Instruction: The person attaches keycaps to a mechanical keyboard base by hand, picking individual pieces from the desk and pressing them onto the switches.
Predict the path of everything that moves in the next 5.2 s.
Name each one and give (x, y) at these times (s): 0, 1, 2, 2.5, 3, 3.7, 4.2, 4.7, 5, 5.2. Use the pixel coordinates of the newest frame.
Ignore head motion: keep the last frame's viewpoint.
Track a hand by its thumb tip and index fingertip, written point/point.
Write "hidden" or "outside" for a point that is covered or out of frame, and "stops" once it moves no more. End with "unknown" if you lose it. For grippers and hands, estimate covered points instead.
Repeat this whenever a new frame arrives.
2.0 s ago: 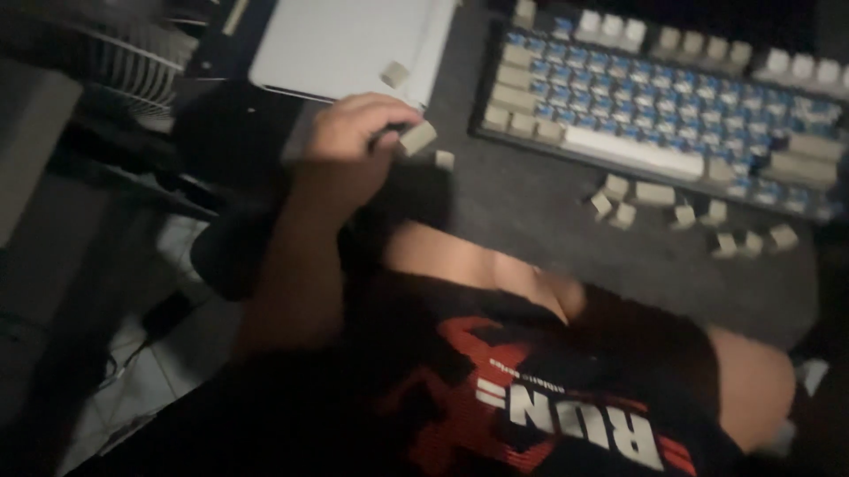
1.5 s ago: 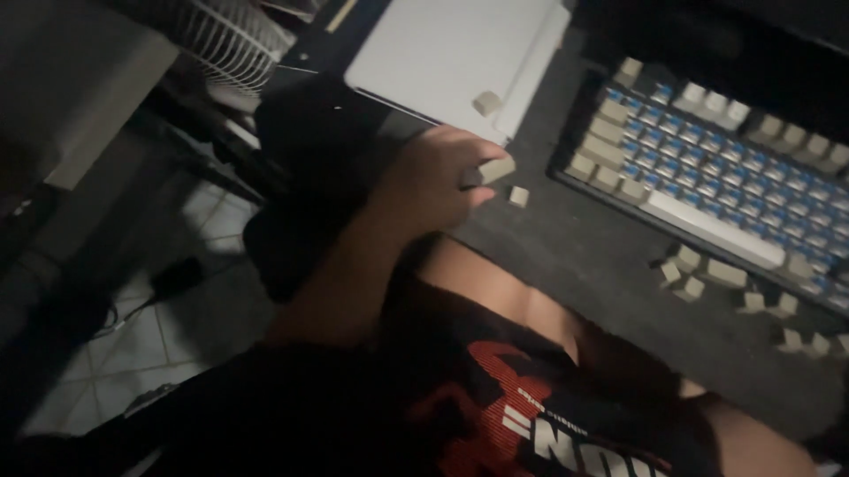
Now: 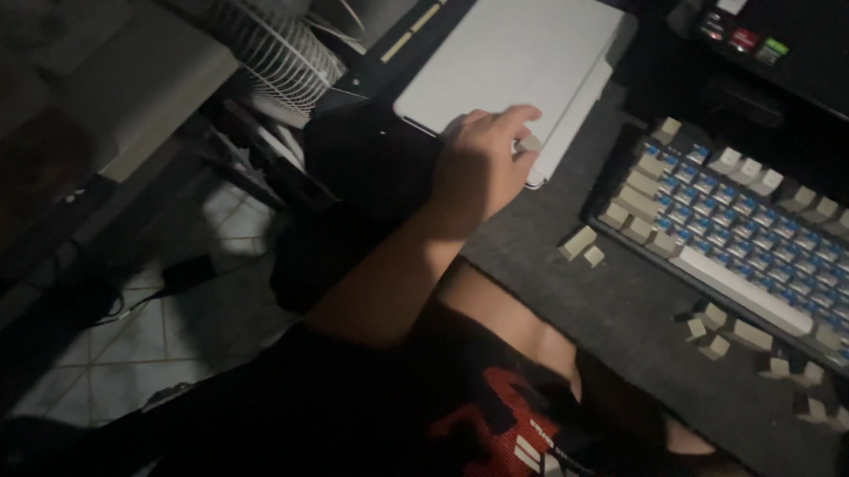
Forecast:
grey keycap: (528, 142) (791, 326) (848, 327) outside outside stops
grey keycap: (812, 374) (812, 374) (812, 374) (812, 374) (812, 374) (812, 374) outside outside outside outside
left hand: (534, 158)/(538, 111) (743, 324)/(797, 290) (692, 267)/(713, 251) (654, 243)/(668, 224) (661, 255)/(676, 239) (673, 240)/(682, 236) (664, 238)/(673, 232) (648, 235)/(659, 227) stops
right hand: (630, 267)/(639, 252) (757, 338)/(793, 332) (809, 325)/(822, 326) (809, 351)/(820, 335) (821, 366)/(843, 345) (823, 386)/outside (764, 372)/(806, 344) outside outside outside

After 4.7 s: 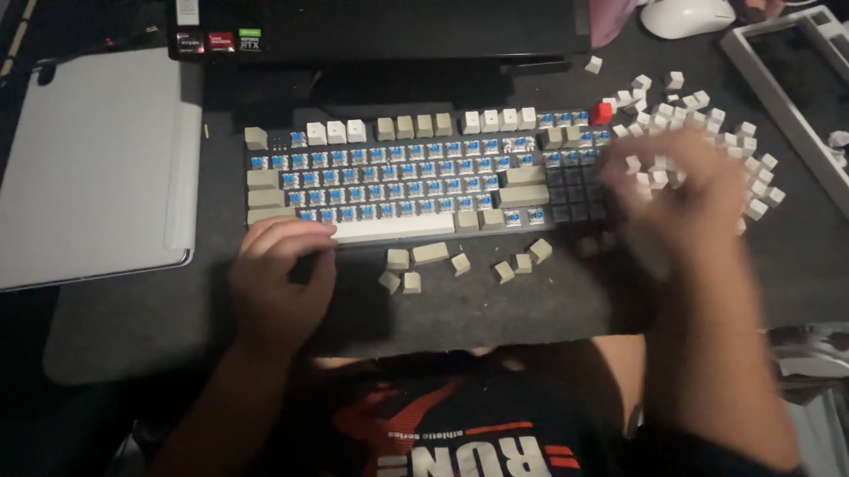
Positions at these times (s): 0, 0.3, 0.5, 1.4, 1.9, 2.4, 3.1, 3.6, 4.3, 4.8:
grey keycap: (577, 156) (605, 130) (605, 132) (596, 132) (593, 130) (571, 117) (571, 108) stops
left hand: (331, 244)/(324, 238) (329, 243)/(325, 240) (330, 244)/(326, 239) (333, 245)/(331, 240) (333, 246)/(330, 242) (334, 248)/(332, 243) (330, 245)/(328, 239) (328, 241)/(328, 235) (359, 260)/(356, 245) (382, 240)/(377, 229)
right hand: (611, 169)/(618, 163) (610, 137)/(616, 116) (608, 138)/(614, 108) (595, 145)/(597, 111) (603, 147)/(601, 128) (575, 121)/(573, 108) (601, 125)/(577, 110) (548, 154)/(582, 112) (528, 165)/(556, 116) (540, 166)/(568, 114)

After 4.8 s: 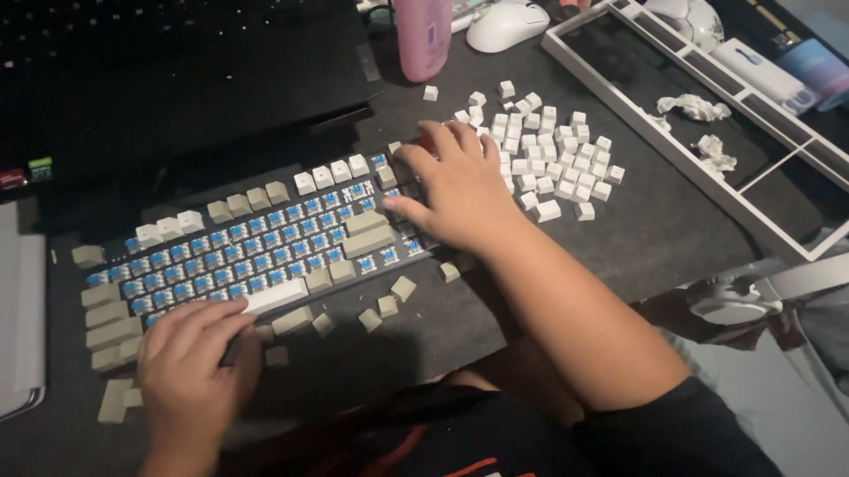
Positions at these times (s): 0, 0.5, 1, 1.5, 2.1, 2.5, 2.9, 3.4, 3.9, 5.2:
grey keycap: (460, 260) (460, 260) (460, 260) (455, 249) (423, 158) (405, 149) (407, 149) (399, 157) stops
grey keycap: (403, 288) (403, 288) (403, 288) (403, 288) (403, 288) (403, 288) (403, 288) (403, 288) (398, 287) (361, 270)
left hand: (253, 327)/(244, 317) (239, 317)/(236, 314) (256, 320)/(255, 311) (256, 325)/(248, 322) (253, 332)/(247, 331) (253, 337)/(242, 333) (253, 337)/(241, 337) (256, 328)/(252, 324) (257, 327)/(252, 323) (257, 337)/(254, 331)
right hand: (388, 208)/(399, 156) (466, 123)/(473, 105) (504, 250)/(499, 225) (482, 259)/(484, 222) (455, 151)/(453, 130) (432, 149)/(430, 132) (438, 150)/(427, 133) (452, 159)/(437, 139) (439, 286)/(416, 259) (394, 256)/(386, 246)

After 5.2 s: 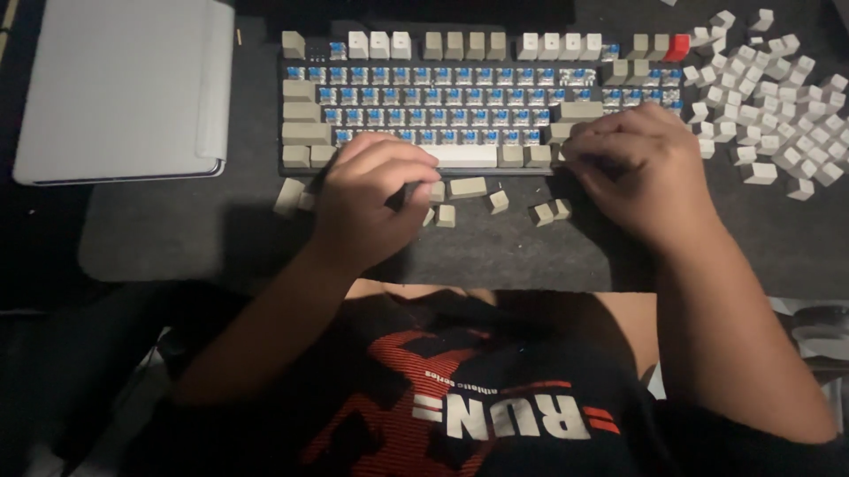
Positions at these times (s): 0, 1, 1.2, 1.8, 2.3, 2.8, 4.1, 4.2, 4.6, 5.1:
grey keycap: (562, 155) (562, 151) (559, 156) (638, 187) (561, 160) (561, 159) (551, 172) (551, 170) (561, 159) (573, 145)
left hand: (427, 181)/(431, 174) (432, 183)/(433, 177) (431, 183)/(434, 179) (428, 182)/(432, 175) (425, 183)/(430, 178) (425, 182)/(428, 176) (418, 197)/(419, 192) (418, 195)/(419, 190) (414, 179)/(417, 172) (428, 171)/(431, 167)
right hand: (576, 159)/(577, 144) (576, 160)/(577, 166) (573, 169)/(584, 156) (637, 187)/(637, 171) (578, 199)/(562, 160) (584, 198)/(566, 155) (550, 213)/(552, 170) (549, 209)/(551, 169) (564, 188)/(564, 143) (571, 159)/(579, 147)

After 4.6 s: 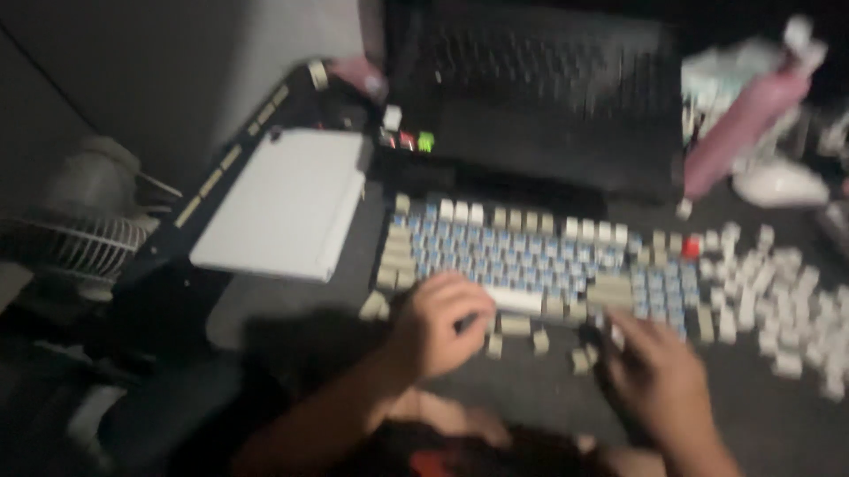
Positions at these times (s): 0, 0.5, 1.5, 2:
right hand: (609, 346)/(607, 309) (614, 323)/(621, 314) (620, 330)/(621, 307) (613, 337)/(615, 318)

